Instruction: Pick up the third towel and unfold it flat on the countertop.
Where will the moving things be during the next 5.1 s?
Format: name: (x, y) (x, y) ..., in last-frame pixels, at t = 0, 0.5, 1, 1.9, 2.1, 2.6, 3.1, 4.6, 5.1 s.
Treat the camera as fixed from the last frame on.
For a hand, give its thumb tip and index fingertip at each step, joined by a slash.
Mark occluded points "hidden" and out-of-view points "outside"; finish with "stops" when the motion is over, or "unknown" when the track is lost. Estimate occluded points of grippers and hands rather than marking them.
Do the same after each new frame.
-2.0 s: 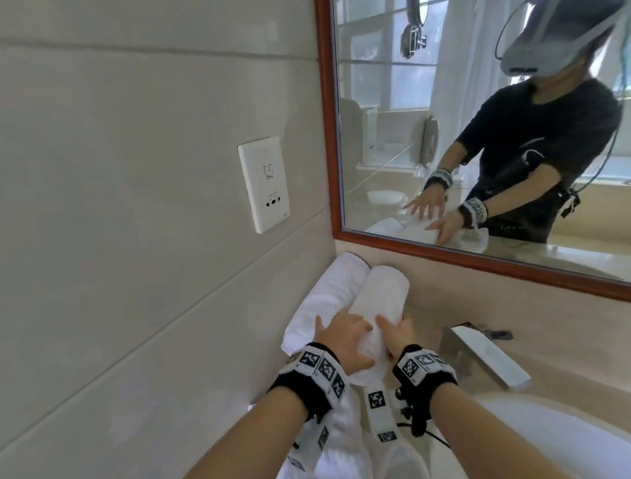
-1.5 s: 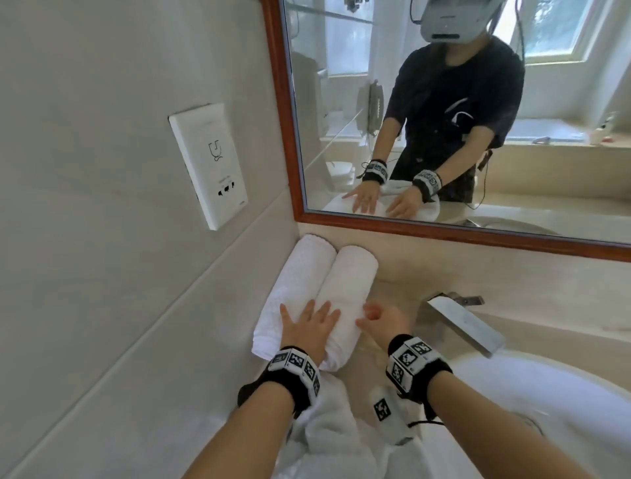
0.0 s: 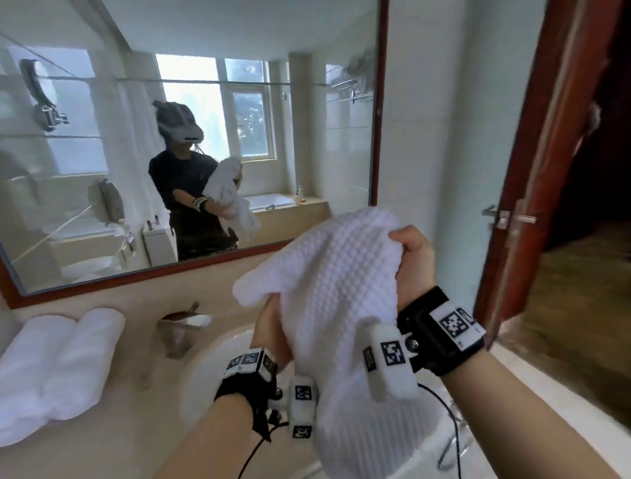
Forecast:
white textured towel: (340, 326) (457, 280) (396, 243) (414, 316) (405, 320) (414, 319) (430, 318) (419, 253) (359, 317)
right hand: (387, 234)/(376, 234) (497, 235)/(504, 235) (420, 209)/(422, 198) (423, 285)/(433, 283) (431, 290)/(439, 288) (464, 267)/(462, 268) (482, 291)/(473, 299) (454, 162)/(444, 166) (383, 306)/(380, 304)

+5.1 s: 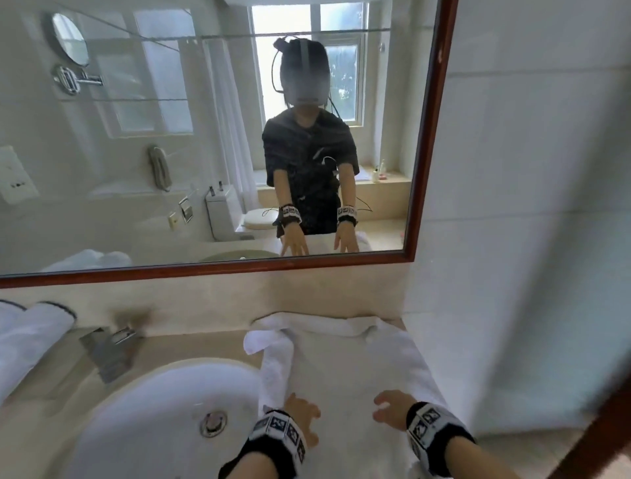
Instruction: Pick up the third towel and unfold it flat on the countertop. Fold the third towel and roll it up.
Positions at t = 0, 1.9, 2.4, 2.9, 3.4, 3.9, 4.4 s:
white textured towel: (345, 395) outside outside outside (415, 477) (385, 402) (384, 377)
right hand: (372, 408)/(375, 395) outside (313, 384)/(310, 365) (466, 467)/(459, 449) (446, 432)/(438, 426) (390, 351)/(380, 335) (390, 318)/(398, 310)

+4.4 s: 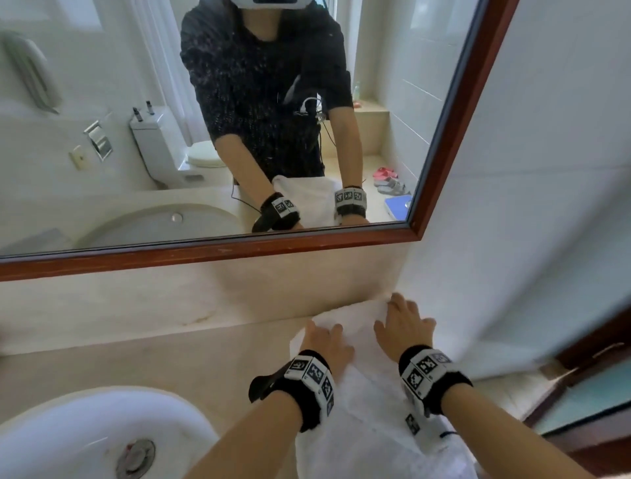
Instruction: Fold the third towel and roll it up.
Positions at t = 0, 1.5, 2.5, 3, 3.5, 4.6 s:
white textured towel: (370, 400) (375, 463) outside outside outside outside
left hand: (340, 361)/(342, 346) (305, 430)/(303, 412) outside outside outside unknown
right hand: (379, 316)/(388, 301) (401, 445)/(396, 420) outside outside outside outside

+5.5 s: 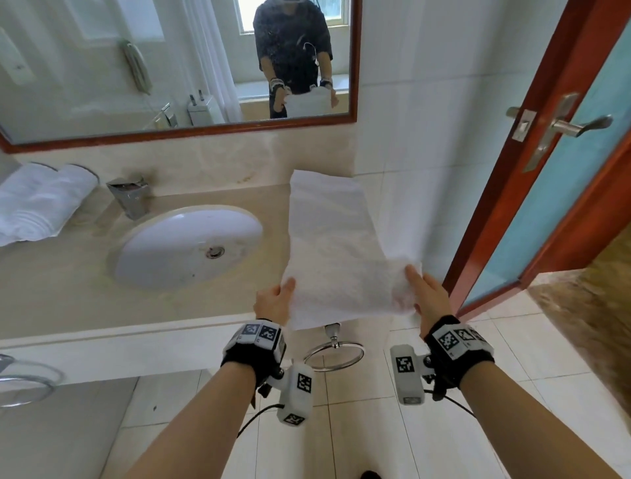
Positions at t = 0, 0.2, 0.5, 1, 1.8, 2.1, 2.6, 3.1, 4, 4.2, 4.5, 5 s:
white textured towel: (337, 255) (335, 251) (327, 246) (326, 247) (328, 235) (328, 225) (333, 217) (326, 200) (315, 213) (310, 213) (307, 205) (310, 205)
left hand: (291, 277)/(293, 299) (291, 283)/(290, 290) (294, 280)/(293, 284) (316, 313)/(321, 268) (317, 268)/(315, 259) (317, 265)/(308, 252) (317, 240)/(312, 232) (318, 216)/(314, 208) (298, 207)/(297, 205) (300, 206)/(309, 205) (301, 187)/(301, 178) (312, 201)/(304, 207)
right hand: (405, 268)/(400, 278) (396, 266)/(402, 290) (338, 318)/(339, 268) (332, 291)/(342, 295) (338, 292)/(329, 271) (339, 261)/(338, 250) (343, 264)/(336, 240) (335, 211)/(333, 197) (322, 204)/(323, 205) (312, 235)/(314, 201) (310, 215)/(318, 199) (302, 210)/(301, 226)

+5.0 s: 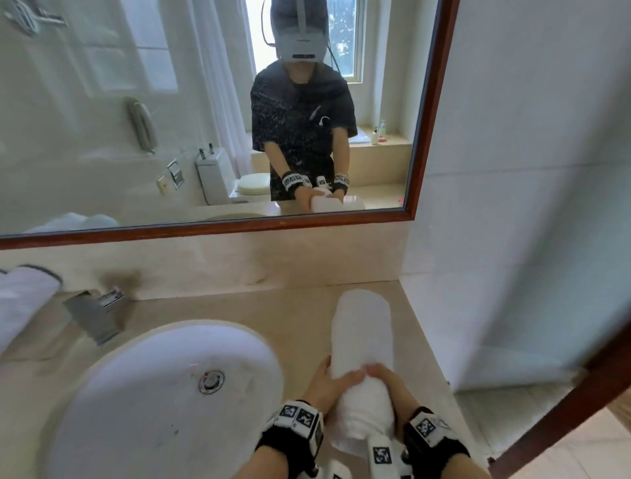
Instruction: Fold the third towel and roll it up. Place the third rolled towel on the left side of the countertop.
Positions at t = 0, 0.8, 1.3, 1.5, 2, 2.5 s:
white textured towel: (362, 360) outside outside outside (3, 307) (26, 310)
left hand: (373, 371)/(351, 360) outside outside outside outside (70, 307)/(83, 303)
right hand: (351, 376)/(343, 382) outside/(30, 392) outside/(4, 339) outside/(50, 297) (3, 304)/(49, 290) outside/(52, 303)

